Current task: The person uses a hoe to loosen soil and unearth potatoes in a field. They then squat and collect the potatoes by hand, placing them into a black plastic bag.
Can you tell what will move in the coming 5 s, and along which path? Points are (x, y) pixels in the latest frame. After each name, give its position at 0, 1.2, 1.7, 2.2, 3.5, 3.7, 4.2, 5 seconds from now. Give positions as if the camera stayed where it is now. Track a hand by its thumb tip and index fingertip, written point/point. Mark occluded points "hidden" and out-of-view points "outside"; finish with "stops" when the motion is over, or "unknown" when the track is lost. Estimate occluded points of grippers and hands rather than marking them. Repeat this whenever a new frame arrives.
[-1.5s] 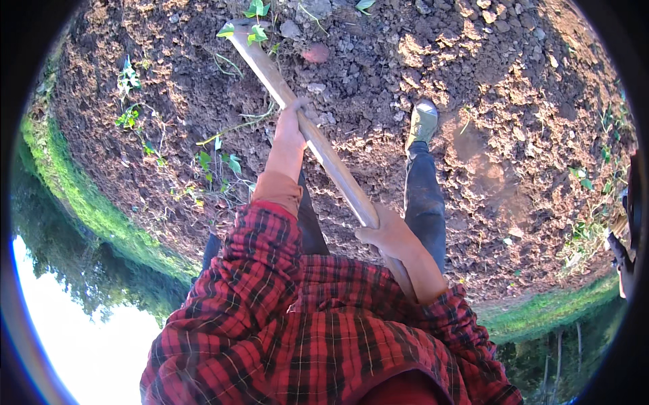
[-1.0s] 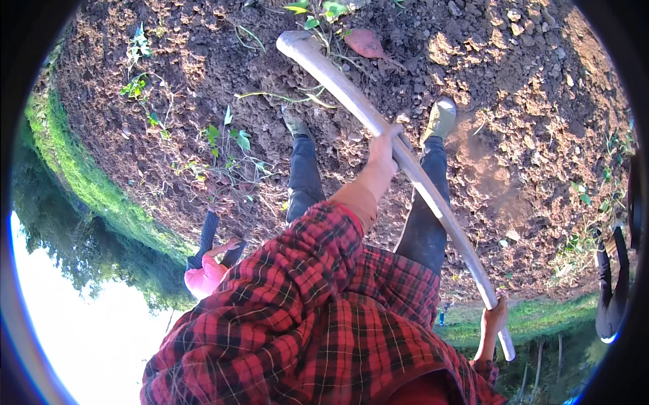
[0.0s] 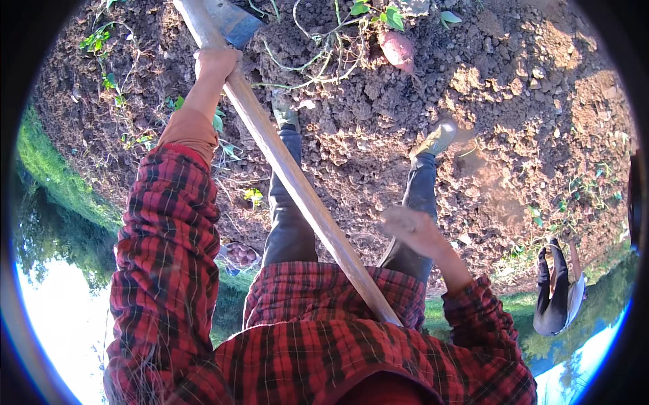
wooden-handled hoe: (266, 137) (246, 135) (245, 140) (251, 131) (269, 118) (284, 116) (297, 108) hidden
leafy vine with sweet potato: (373, 43) (422, 85) (473, 177) (217, 185) hidden hidden hidden hidden
left hand: (244, 51)/(225, 57) (223, 37)/(206, 43) (221, 40)/(203, 46) (224, 43)/(196, 50) (228, 33)/(199, 44) (235, 28)/(211, 41) (292, 65)/(293, 69) unknown
right hand: (388, 233)/(385, 223) (450, 76)/(437, 83) (485, 175)/(484, 176) (291, 148)/(292, 133) (377, 297)/(382, 269) (421, 326)/(435, 311) (431, 324)/(446, 313) (484, 91)/(494, 77)

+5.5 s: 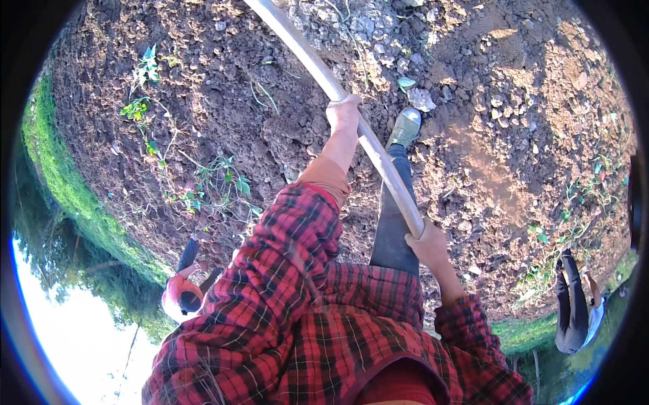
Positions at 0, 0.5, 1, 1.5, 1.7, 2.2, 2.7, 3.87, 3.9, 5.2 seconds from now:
wooden-handled hoe: (340, 98) (318, 116) (344, 189) (301, 160) (135, 114) (328, 68) (327, 86) (369, 157) (365, 155) (338, 119)
bare vine with soil-covered root clump: hidden hidden hidden (361, 20) (361, 20) (361, 20) (361, 20) (361, 20) (361, 20) (468, 135)
left hand: (350, 89)/(344, 91) (306, 47)/(302, 51) (371, 207)/(370, 214) (289, 138)/(288, 138) unknown
right hand: (407, 227)/(420, 219) (354, 247)/(371, 233) (432, 337)/(444, 326) (456, 240)/(460, 230) (380, 130)/(380, 113) (433, 182)/(441, 168) (376, 275)/(404, 263) (455, 270)/(449, 264) (457, 258)/(453, 253) (482, 124)/(488, 132)

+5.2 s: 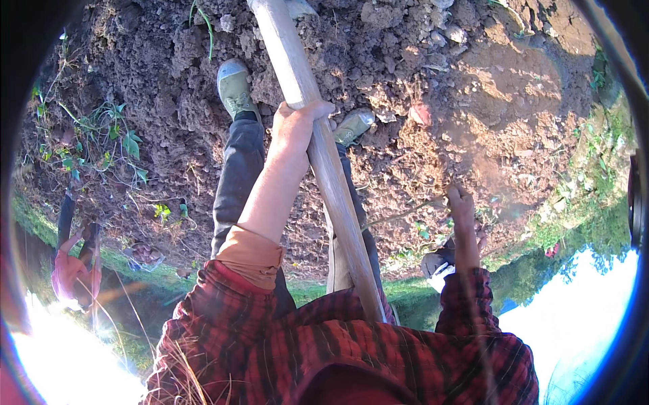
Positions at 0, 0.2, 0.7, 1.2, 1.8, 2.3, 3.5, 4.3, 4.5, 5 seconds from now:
wooden-handled hoe: (316, 137) (311, 136) (314, 122) (343, 153) (341, 96) (520, 102) (301, 344) (337, 394) (331, 381) (326, 323)
bare vine with soil-covered root clump: (438, 184) (455, 147) (60, 56) hidden hidden hidden hidden hidden hidden hidden
left hand: (323, 107)/(311, 106) (326, 104)/(317, 104) (321, 98)/(314, 99) (344, 117)/(325, 114) unknown
right hand: (450, 173)/(447, 176) (474, 155)/(465, 164) (155, 175)/(158, 132) (410, 328)/(416, 297) (392, 213)/(400, 211) (422, 241)/(430, 224) (409, 267)/(416, 262) outside (360, 402)/outside (349, 341)/(357, 343)

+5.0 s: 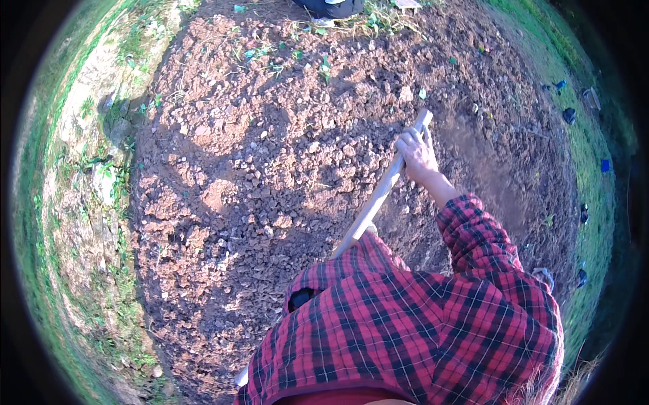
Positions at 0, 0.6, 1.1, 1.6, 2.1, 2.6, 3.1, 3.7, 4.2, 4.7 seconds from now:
wooden-handled hoe: (353, 235) (415, 191) (464, 190) (477, 182) (483, 178) (530, 150) (546, 138) (557, 97) (565, 91) (566, 91)
left hand: (271, 308)/(275, 309) (303, 234)/(304, 238) (332, 179)/(332, 183) (362, 118)/(360, 122) (397, 102)/(394, 106) (440, 106)/(437, 111) (475, 94)/(473, 98) (542, 97)/(540, 99) (546, 88)/(545, 89) (549, 91)/(548, 91)
right hand: (403, 155)/(397, 144) (508, 126)/(510, 118) (568, 195)/(570, 182) (561, 246)/(568, 234) (545, 259)/(551, 252) (587, 193)/(588, 185) (597, 184)/(598, 178) (589, 126)/(591, 122) (586, 93)/(588, 92) (590, 99)/(591, 99)

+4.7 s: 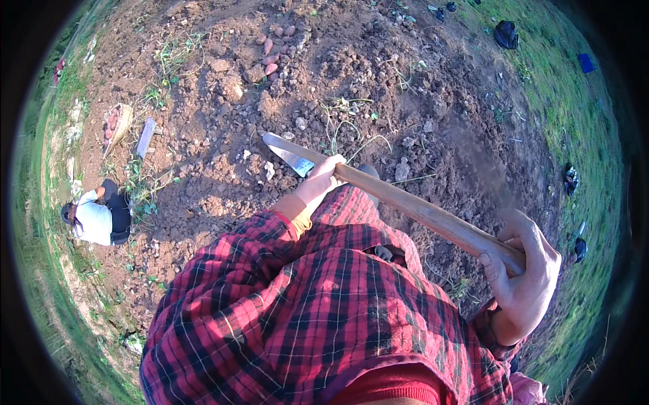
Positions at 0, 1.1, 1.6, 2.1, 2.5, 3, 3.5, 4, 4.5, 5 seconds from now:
wooden-handled hoe: (365, 182) (440, 76) (461, 39) outside outside outside outside outside outside outside
left hand: (345, 158)/(341, 160) (359, 90)/(360, 91) (389, 56)/(389, 58) (388, 21)/(388, 25) (371, 15)/(377, 17) (380, 2)/(383, 3) outside outside (449, 15)/(445, 13) (445, 11)/(444, 11)
right hand: (483, 252)/(513, 215) (509, 61)/(508, 63) (513, 17)/(515, 19) outside outside outside (502, 18)/(500, 19) outside/(470, 1) (448, 22)/(451, 26) (445, 3)/(444, 6)

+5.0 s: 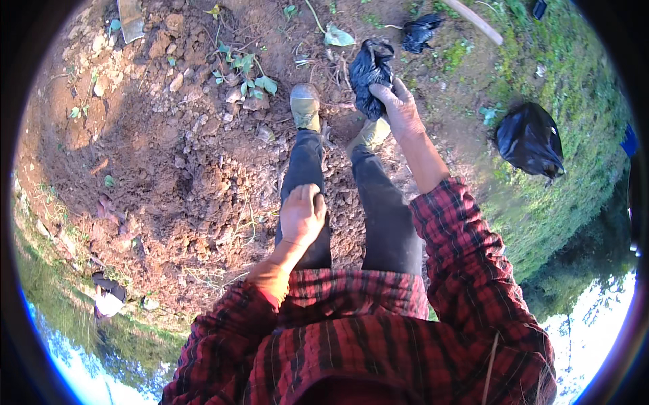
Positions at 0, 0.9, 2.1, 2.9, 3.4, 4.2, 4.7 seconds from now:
black plastic bag: (370, 75) outside (320, 395) (342, 377) (390, 372) (436, 343) (442, 324)
left hand: (319, 196)/(315, 192) (205, 400)/(189, 391) outside/(317, 402) (383, 378)/(387, 379) (402, 369)/(395, 367) (445, 345)/(440, 346) (471, 318)/(474, 315)
right hand: (373, 84)/(374, 75) outside (341, 388)/(335, 366) (277, 379)/(280, 374) (391, 382)/(392, 376) (433, 347)/(431, 339) (425, 331)/(426, 331)

